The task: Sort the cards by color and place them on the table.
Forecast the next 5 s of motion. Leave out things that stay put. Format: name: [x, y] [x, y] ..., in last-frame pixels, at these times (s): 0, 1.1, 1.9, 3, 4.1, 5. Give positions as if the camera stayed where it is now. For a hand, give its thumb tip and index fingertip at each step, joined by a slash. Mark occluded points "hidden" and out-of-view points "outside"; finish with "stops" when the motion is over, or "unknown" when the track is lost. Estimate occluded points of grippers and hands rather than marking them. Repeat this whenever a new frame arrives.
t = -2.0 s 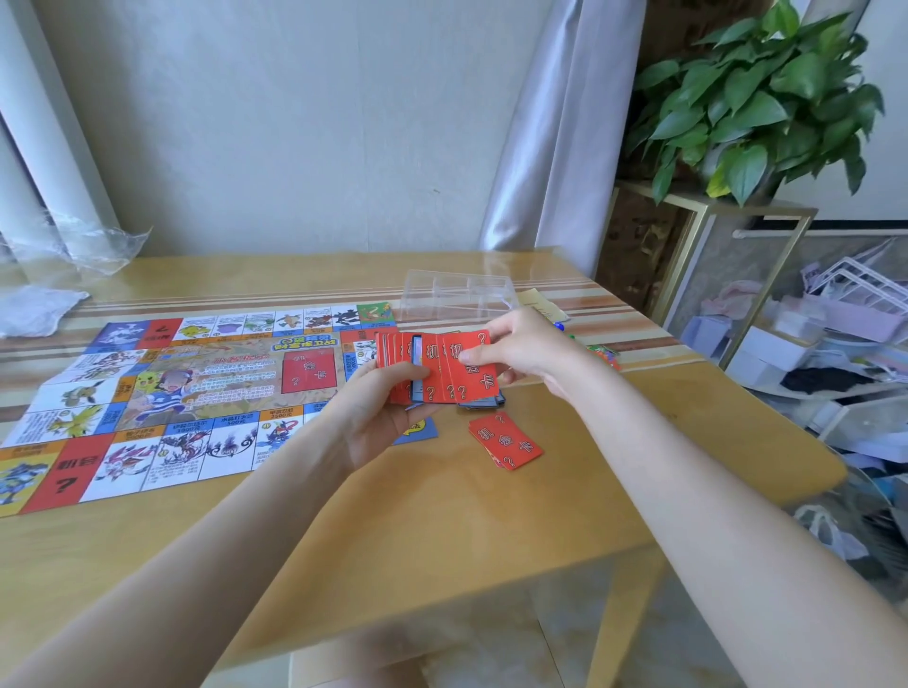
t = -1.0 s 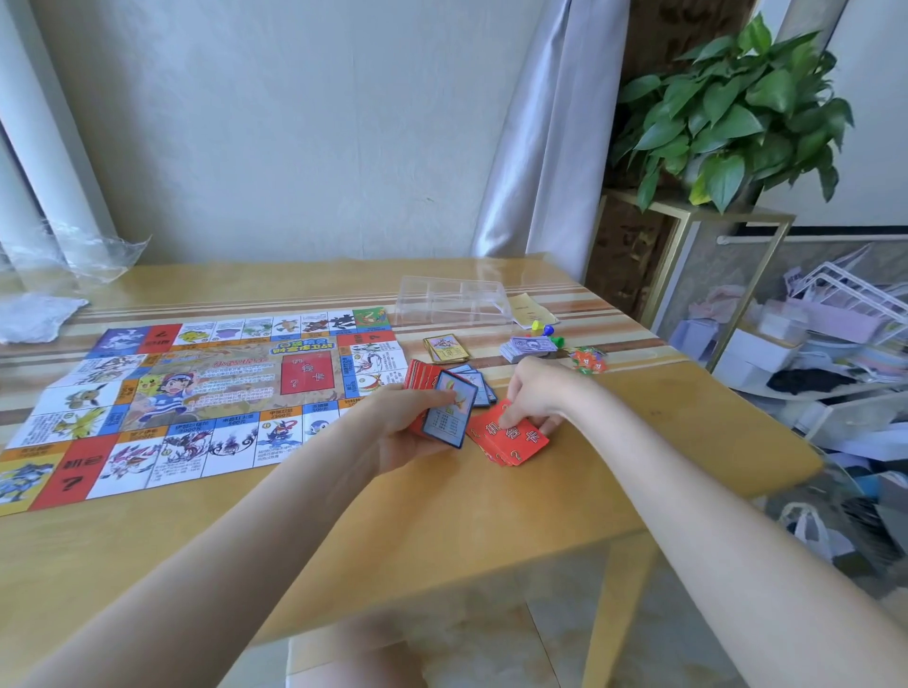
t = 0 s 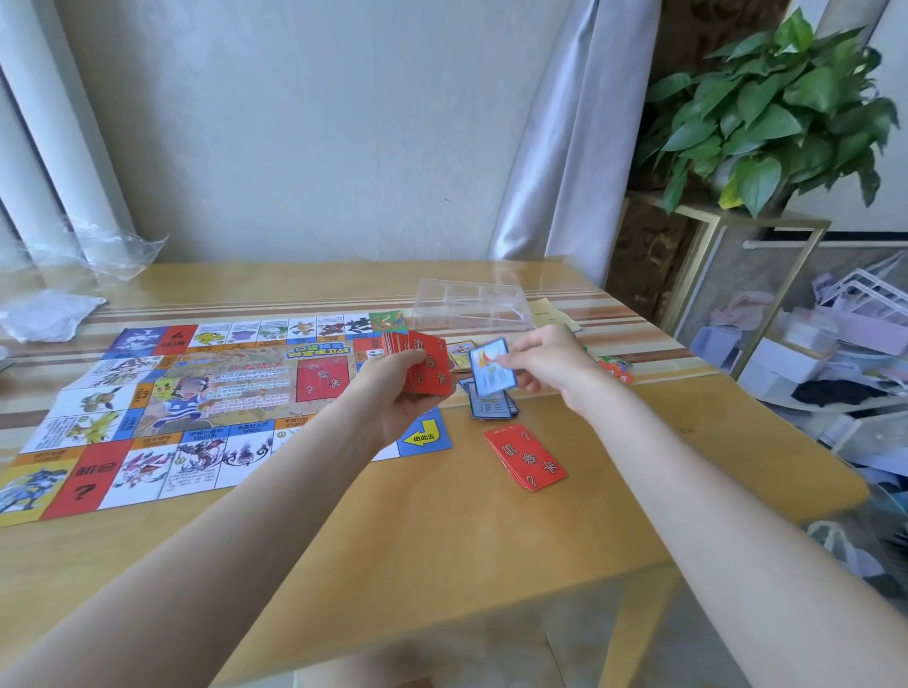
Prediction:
mixed deck of game cards: [423, 363] [451, 369] [444, 359] [450, 397] [434, 366] [409, 338]
blue character card: [492, 367] [501, 402] [501, 402] [501, 402] hidden hidden
red chance cards: [430, 365] [479, 372] [490, 364] [524, 458] stops
blue character card: hidden hidden hidden [467, 402] [487, 398] [487, 398]
yellow character card: hidden hidden hidden hidden [448, 369] [464, 354]
left hand: [428, 355]/[433, 358] [465, 372]/[481, 363] [462, 355]/[470, 349] [468, 403]/[471, 391] [449, 360]/[450, 362] [411, 327]/[416, 333]
right hand: [499, 362]/[502, 359] [473, 358]/[482, 364] [482, 355]/[490, 353] [510, 434]/[521, 415] [490, 368]/[499, 362] [471, 346]/[486, 343]

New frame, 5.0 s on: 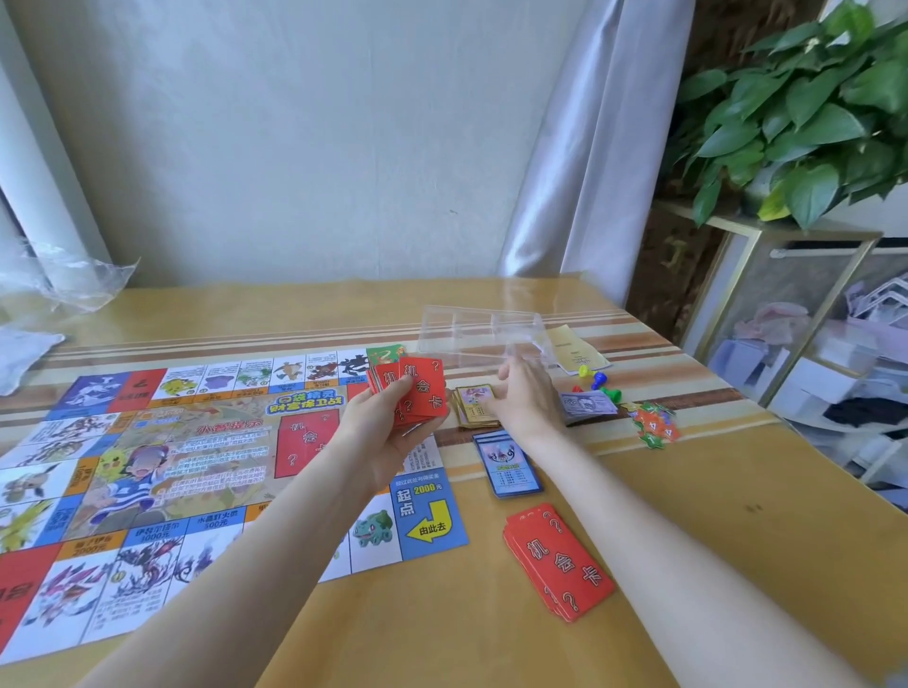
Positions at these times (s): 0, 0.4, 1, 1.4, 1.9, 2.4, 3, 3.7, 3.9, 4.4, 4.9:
mixed deck of game cards: [413, 390] [423, 386] [413, 384] [413, 384] [477, 500] [447, 443] [426, 427] [421, 404] [410, 401] [400, 374] [404, 383]
red chance cards: [421, 387] [467, 381] [471, 382] [488, 373] [568, 556] stops
blue character card: hidden hidden hidden [436, 383] [498, 517] [485, 446] [508, 463] stops
pair of yellow character cards: hidden hidden hidden hidden hidden hidden [448, 430] [474, 402] [469, 405] [496, 372] [480, 404]
blue character card: hidden hidden hidden hidden hidden hidden hidden hidden [420, 385] [408, 366] [436, 379]
left hand: [416, 378]/[421, 382] [443, 385]/[455, 378] [444, 382]/[451, 380] [434, 383]/[439, 383] [498, 517]/[499, 502] [478, 442]/[485, 445] [443, 425]/[438, 426] [436, 404]/[443, 410] [441, 406]/[443, 408] [409, 369]/[410, 371] [434, 383]/[431, 385]
right hand: [486, 394]/[503, 389] [463, 366]/[478, 363] [469, 377]/[465, 367] [485, 372]/[481, 367] [544, 546]/[572, 539] [485, 451]/[501, 457] [520, 458]/[539, 446] [476, 391]/[473, 388] [469, 395]/[465, 395] [498, 366]/[498, 376] [460, 346]/[461, 365]

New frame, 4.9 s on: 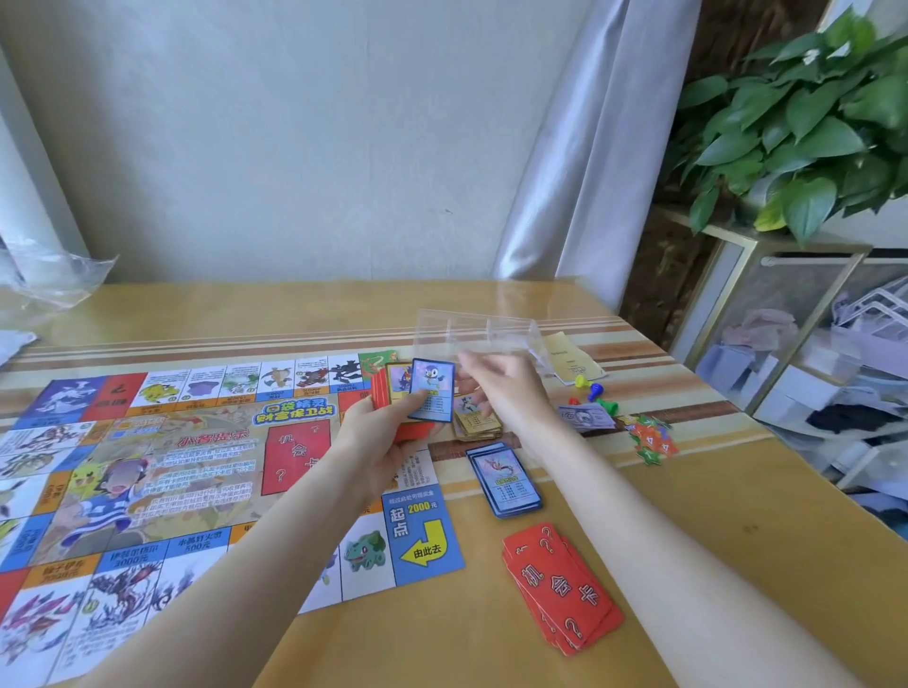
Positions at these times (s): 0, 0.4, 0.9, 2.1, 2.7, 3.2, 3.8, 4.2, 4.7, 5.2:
mixed deck of game cards: [399, 394] [406, 401] [407, 437] [420, 409] [438, 447] [532, 493] [527, 551] hidden hidden hidden
stack of red cards: [560, 587] [560, 587] [560, 587] [560, 587] [560, 587] [560, 587] [562, 618] [551, 521] [547, 564] [536, 553]
blue character card: [431, 390] [496, 414] [504, 482] stops
yellow character card: [400, 380] [410, 394] [439, 430] [476, 428] stops
left hand: [429, 395]/[426, 395] [410, 391]/[430, 398] [436, 431]/[437, 429] [427, 397]/[449, 389] [460, 433]/[475, 427] [533, 465]/[549, 472] [528, 520]/[522, 522] [530, 558]/[543, 524] [522, 567]/[519, 566] [533, 586]/[534, 579]
right hand: [457, 357]/[457, 376] [487, 403]/[494, 391] [480, 409]/[491, 406] [449, 391]/[453, 390] [494, 446]/[487, 423] [531, 484]/[513, 471] [536, 552]/[514, 486] [530, 495]/[533, 454] [543, 498]/[532, 522] [494, 538]/[518, 510]

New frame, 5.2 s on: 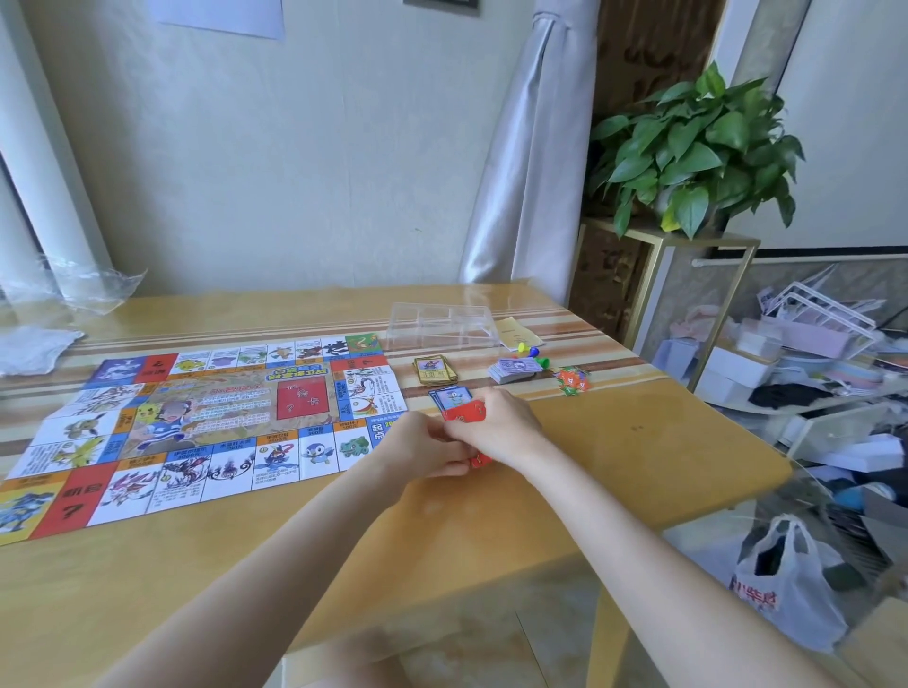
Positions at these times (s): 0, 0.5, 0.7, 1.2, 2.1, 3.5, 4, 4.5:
stack of red cards: [470, 430] [489, 464] [495, 460] stops
stack of play money: [515, 369] [515, 369] [515, 369] [515, 369] [514, 357] [425, 336] [436, 345] [441, 344]
purple play banknote: hidden hidden hidden hidden hidden [507, 335] [487, 346] [489, 352]
blue play banknote: hidden hidden hidden hidden hidden [435, 336] [445, 344] [452, 343]
left hand: [469, 453]/[471, 450] [446, 444]/[455, 439] [415, 406]/[430, 402] [422, 382]/[434, 380] [441, 356]/[459, 349] [436, 348]/[436, 338] [445, 360]/[448, 347] [450, 357]/[453, 347]
right hand: [442, 424]/[462, 414] [465, 447]/[487, 442] [467, 391]/[496, 399] [425, 404]/[445, 388] [516, 364]/[515, 367] [511, 360]/[497, 351] [488, 365]/[480, 361] [526, 331]/[512, 334]

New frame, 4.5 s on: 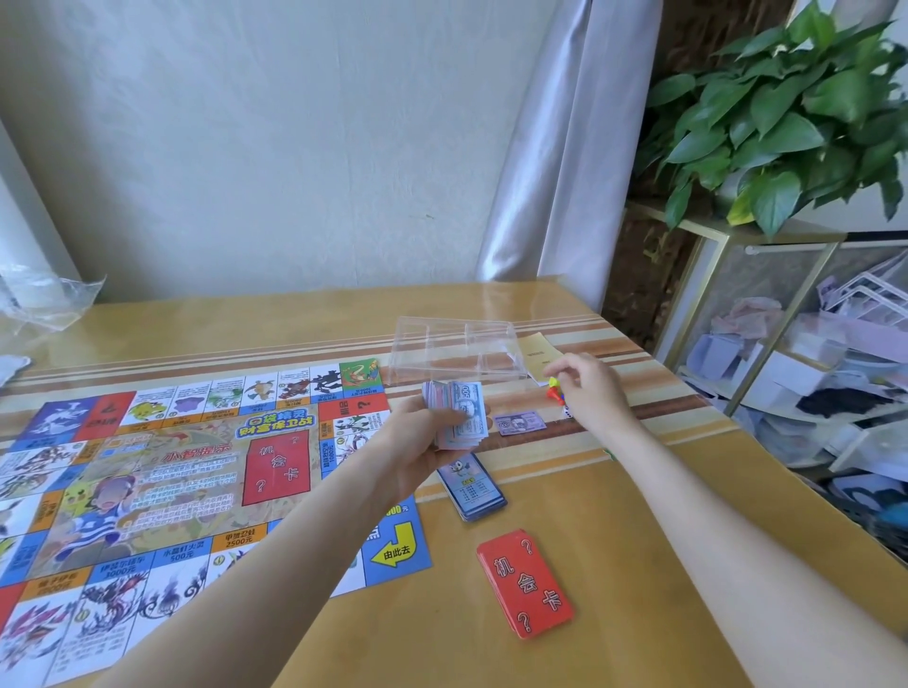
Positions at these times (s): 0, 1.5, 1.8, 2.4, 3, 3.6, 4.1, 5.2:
stack of play money: [455, 413] [457, 418] [463, 425] [462, 414] [477, 454] [514, 472] [514, 507] [475, 437]
blue play banknote: [470, 410] [541, 453] stops
pink play banknote: hidden [470, 414] [478, 421] [532, 388] [573, 490] stops
green play banknote: hidden hidden hidden [477, 410] [491, 447] [542, 469] [615, 555] [619, 556]
blue play banknote: hidden hidden hidden hidden hidden hidden [519, 501] [536, 455]
left hand: [466, 419]/[470, 401] [472, 419]/[470, 404] [481, 428]/[478, 415] [475, 415]/[476, 401] [490, 455]/[489, 437] [540, 475]/[539, 457] [526, 469]/[537, 472] [487, 441]/[483, 422]
right hand: [562, 371]/[544, 373] [534, 448]/[521, 439] [526, 422]/[526, 421] [527, 383]/[515, 371] [560, 491]/[554, 484] [534, 451]/[530, 430] [613, 544]/[633, 527] [558, 441]/[556, 428]

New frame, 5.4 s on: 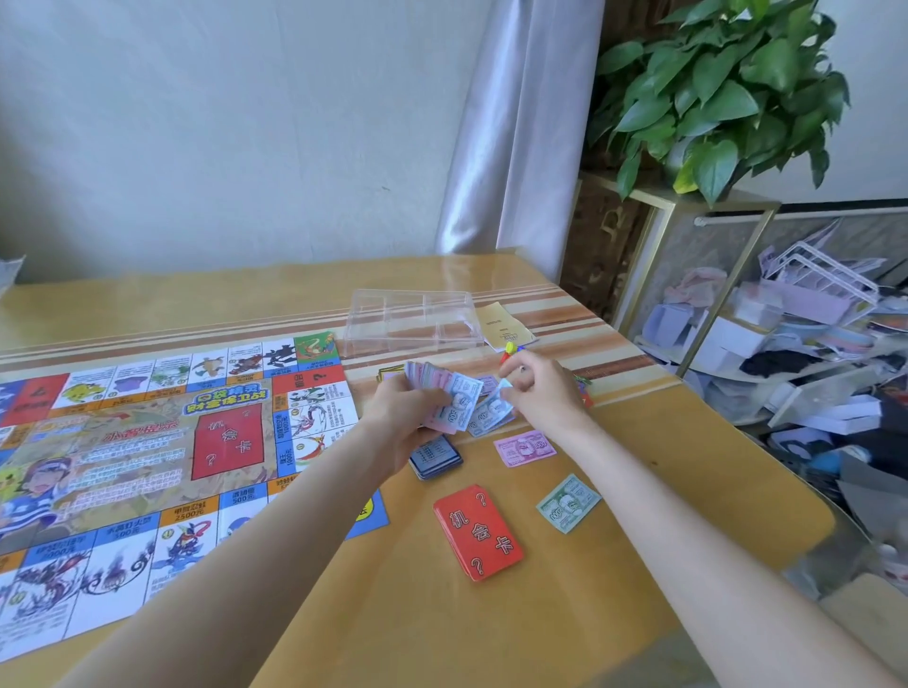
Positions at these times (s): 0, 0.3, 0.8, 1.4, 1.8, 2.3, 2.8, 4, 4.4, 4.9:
stack of play money: [440, 394] [450, 390] [410, 384] [451, 393] [448, 392] [444, 402] [443, 396] [443, 395] [440, 404] [472, 433]
blue play banknote: [460, 401] [476, 397] [490, 409] [491, 417] [502, 419] stops
bunch of pink play banknotes: hidden hidden [421, 393] [459, 403] [458, 401] [465, 414] [470, 410] [477, 411] [524, 433] [528, 451]
left hand: [451, 400]/[447, 382] [470, 398]/[464, 379] [431, 393]/[423, 373] [468, 408]/[462, 388] [467, 402]/[460, 383] [462, 408]/[466, 387] [465, 405]/[461, 383] [461, 388]/[460, 380] [462, 403]/[452, 392] [497, 441]/[480, 425]
right hand: [504, 391]/[498, 380] [494, 358]/[482, 369] [498, 386]/[494, 376] [500, 403]/[496, 393] [488, 370]/[492, 374] [464, 401]/[475, 395] [472, 390]/[477, 392] [484, 400]/[484, 386] [534, 427]/[534, 424] [532, 431]/[558, 433]

